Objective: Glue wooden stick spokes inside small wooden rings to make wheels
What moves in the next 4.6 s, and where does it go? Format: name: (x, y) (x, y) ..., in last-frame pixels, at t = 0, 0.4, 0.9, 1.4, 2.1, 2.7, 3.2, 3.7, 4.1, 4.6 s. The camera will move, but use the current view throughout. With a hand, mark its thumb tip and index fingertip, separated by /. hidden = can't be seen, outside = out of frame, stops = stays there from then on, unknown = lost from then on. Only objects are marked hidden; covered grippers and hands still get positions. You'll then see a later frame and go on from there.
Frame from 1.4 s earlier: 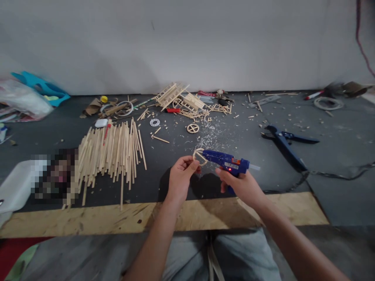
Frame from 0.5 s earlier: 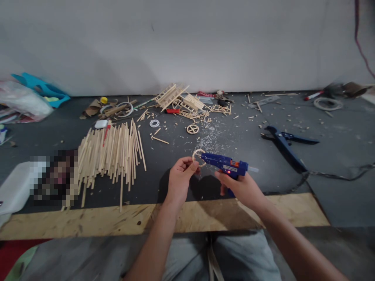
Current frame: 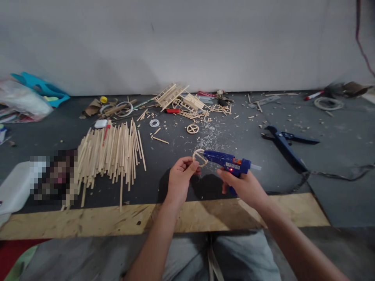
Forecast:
blue hot glue gun: (229, 163) (229, 163) (227, 165) (234, 155) (231, 151) (238, 160) (231, 167) (231, 167) (231, 167) (234, 165)
right hand: (216, 170)/(221, 176) (216, 172)/(221, 177) (216, 175)/(221, 181) (223, 164)/(222, 164) (220, 160)/(219, 161) (228, 168)/(229, 172) (222, 175)/(226, 182) (222, 177)/(227, 187) (222, 177)/(227, 188) (225, 174)/(229, 182)

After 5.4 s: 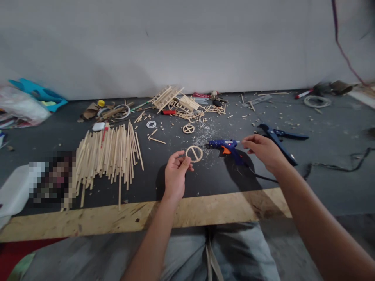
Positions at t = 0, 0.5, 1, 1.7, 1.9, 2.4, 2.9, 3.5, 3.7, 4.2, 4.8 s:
wooden ring with one crossbar: (194, 154) (198, 161) (197, 156) (194, 161) (194, 162) (195, 163) (196, 162) (199, 163) stops
left hand: (190, 158)/(185, 153) (192, 160)/(192, 159) (190, 158)/(190, 156) (195, 160)/(197, 160) (196, 160)/(198, 161) (197, 160)/(198, 162) (199, 163)/(196, 154) (209, 173)/(199, 155) stops
right hand: (241, 143)/(241, 144) (209, 161)/(203, 161) (204, 155)/(202, 155) (201, 160)/(201, 162) (201, 160)/(200, 160) (201, 159)/(202, 162) (202, 158)/(204, 161) (205, 157)/(205, 161) (205, 157)/(205, 161) (204, 157)/(204, 160) (201, 161)/(202, 166)

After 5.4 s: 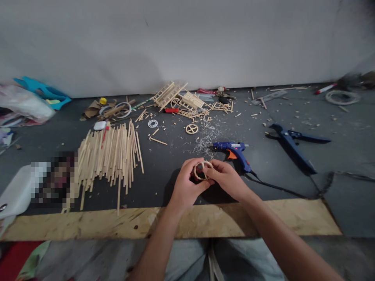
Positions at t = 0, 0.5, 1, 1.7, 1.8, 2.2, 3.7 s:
wooden ring with one crossbar: (203, 170) (203, 170) (202, 171) (193, 165) (192, 164) (190, 164) (192, 167)
blue hot glue gun: (233, 148) (233, 148) (233, 148) (233, 148) (233, 148) (235, 151) (242, 141)
left hand: (210, 182)/(203, 160) (209, 181)/(204, 161) (209, 181)/(204, 161) (203, 172)/(191, 157) (202, 172)/(189, 156) (198, 171)/(187, 156) (197, 175)/(192, 158)
right hand: (203, 169)/(206, 174) (203, 168)/(205, 174) (203, 168)/(205, 173) (238, 150)/(235, 152) (245, 148)/(245, 148) (237, 161)/(243, 154) (202, 163)/(195, 161)

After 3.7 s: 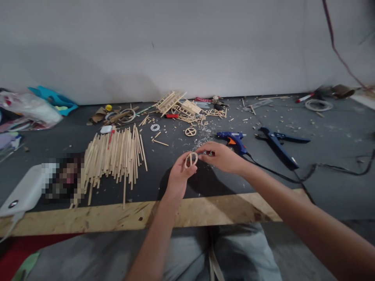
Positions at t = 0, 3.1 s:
wooden ring with one crossbar: (192, 160) (183, 159)
left hand: (196, 166)/(191, 154) (187, 166)/(184, 151)

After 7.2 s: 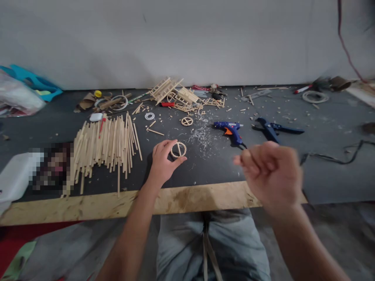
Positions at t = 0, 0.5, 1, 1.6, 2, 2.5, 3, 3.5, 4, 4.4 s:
wooden ring with one crossbar: (178, 150) (178, 149) (180, 150) (179, 151) (179, 151) (179, 151) (179, 151) (181, 151) (197, 162) (199, 164)
short wooden stick: (152, 124) (152, 124) (152, 124) (152, 124) (153, 122) (195, 143) (205, 171) (206, 175) (201, 168) (198, 167)
left hand: (184, 156)/(179, 141) (184, 156)/(178, 141) (186, 156)/(179, 143) (162, 138)/(162, 133) (151, 123)/(154, 121) (190, 142)/(192, 137) (204, 172)/(206, 167) (184, 157)/(178, 143) (197, 171)/(192, 150) (202, 176)/(194, 153)

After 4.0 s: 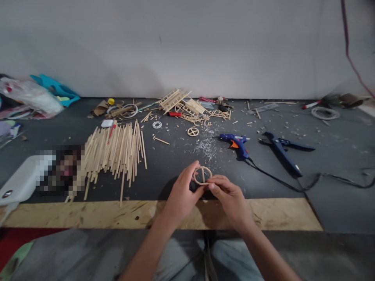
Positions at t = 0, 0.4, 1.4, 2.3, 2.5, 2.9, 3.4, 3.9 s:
wooden ring with one crossbar: (203, 176) (205, 179) (188, 173) (184, 170) (182, 169) (183, 173) (187, 171) (187, 174)
short wooden stick: (207, 183) (204, 181) (185, 142) hidden hidden hidden hidden hidden
longer wooden stick: (162, 141) (162, 141) (162, 141) (170, 141) (189, 161) (189, 175) (190, 173) (193, 175)
left hand: (203, 185)/(198, 163) (208, 191)/(201, 167) (185, 173)/(182, 167) (182, 170)/(178, 165) (181, 172)/(177, 166) (184, 177)/(182, 170) (183, 176)/(184, 167) (184, 178)/(186, 176)
right hand: (211, 186)/(208, 183) (209, 185)/(206, 182) (189, 139)/(188, 138) (181, 144)/(181, 148) (200, 160)/(199, 164) (201, 174)/(199, 177) (201, 172)/(199, 174) (204, 172)/(202, 175)

